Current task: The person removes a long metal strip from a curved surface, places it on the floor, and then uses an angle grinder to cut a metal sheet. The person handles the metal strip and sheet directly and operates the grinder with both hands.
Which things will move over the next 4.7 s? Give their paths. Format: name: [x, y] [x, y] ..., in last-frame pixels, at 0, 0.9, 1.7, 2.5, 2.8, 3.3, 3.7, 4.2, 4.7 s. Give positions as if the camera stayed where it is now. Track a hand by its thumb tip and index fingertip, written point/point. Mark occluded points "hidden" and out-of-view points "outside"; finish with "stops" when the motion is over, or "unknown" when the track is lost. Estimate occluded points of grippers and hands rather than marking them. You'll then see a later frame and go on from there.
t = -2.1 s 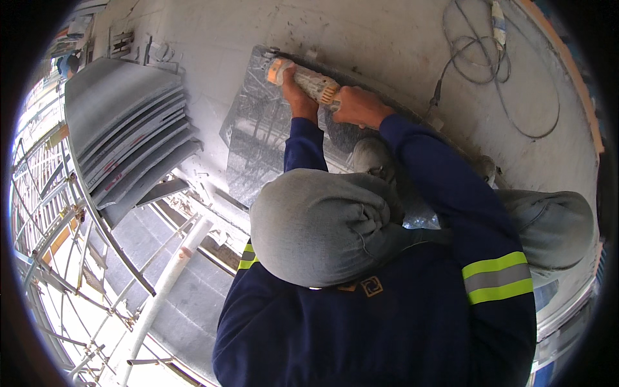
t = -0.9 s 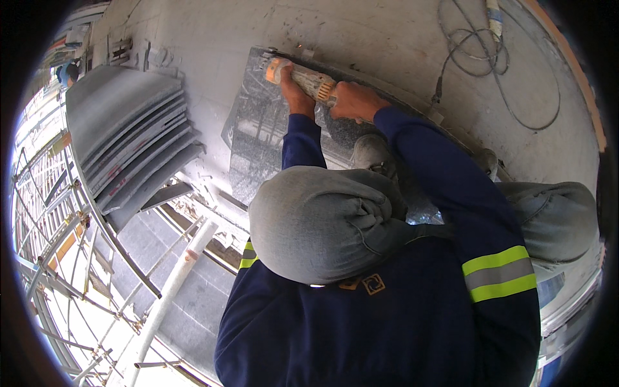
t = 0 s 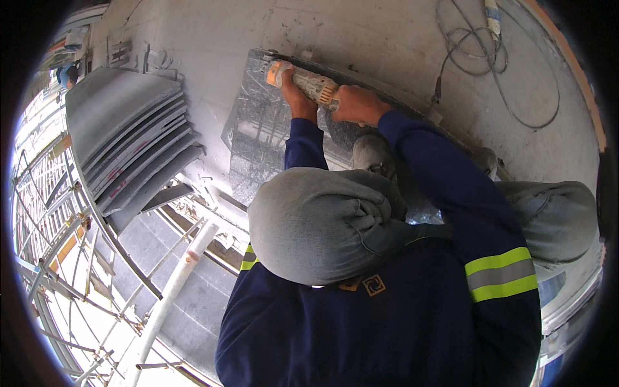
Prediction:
right hand: [343, 116]/[344, 108] [345, 117]/[352, 110] [346, 118]/[354, 111] [347, 118]/[353, 111] [347, 117]/[352, 108] [348, 117]/[355, 112] [351, 120]/[358, 114] [350, 121]/[358, 113] [347, 117]/[354, 108]

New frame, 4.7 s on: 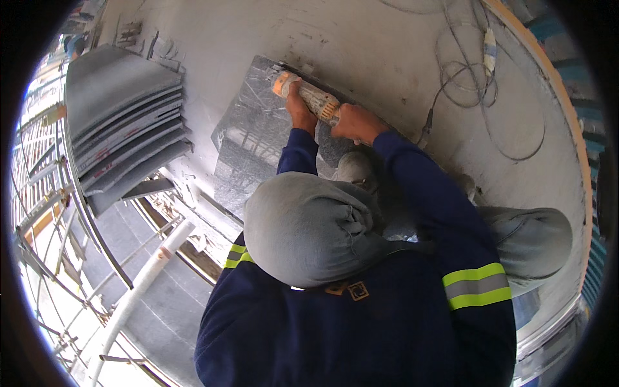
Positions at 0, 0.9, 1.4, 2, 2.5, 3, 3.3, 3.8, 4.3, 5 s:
right hand: [338, 133]/[345, 126] [333, 131]/[341, 121] [333, 131]/[342, 123] [335, 132]/[343, 123] [340, 135]/[348, 123] [332, 131]/[339, 122] [334, 131]/[342, 122] [328, 128]/[334, 118] [329, 130]/[337, 120] [335, 134]/[341, 125]

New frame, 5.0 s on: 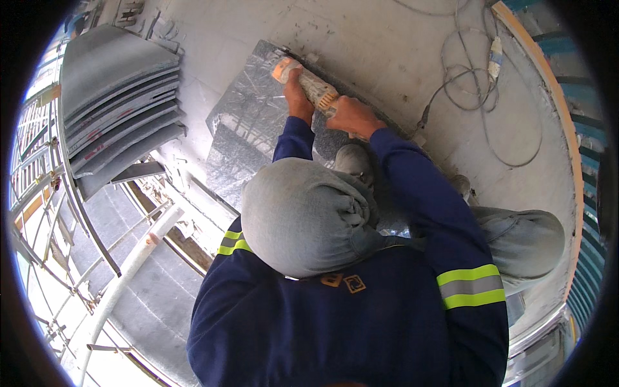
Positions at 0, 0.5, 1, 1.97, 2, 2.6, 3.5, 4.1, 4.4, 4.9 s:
orange and grey angle grinder: [309, 82] [312, 86] [309, 86] [293, 76] [289, 74] [300, 78] [311, 85] stops
left hand: [298, 68]/[303, 68] [300, 69]/[304, 67] [298, 68]/[301, 67] [283, 60]/[287, 57] [280, 59]/[284, 56] [288, 62]/[292, 60] [299, 69]/[301, 67] stops
right hand: [333, 123]/[339, 114] [337, 123]/[343, 117] [333, 125]/[338, 117] [321, 112]/[326, 106] [319, 111]/[323, 106] [325, 116]/[331, 111] [335, 126]/[340, 117] [336, 126]/[342, 119] [336, 126]/[341, 119] [338, 129]/[345, 123]

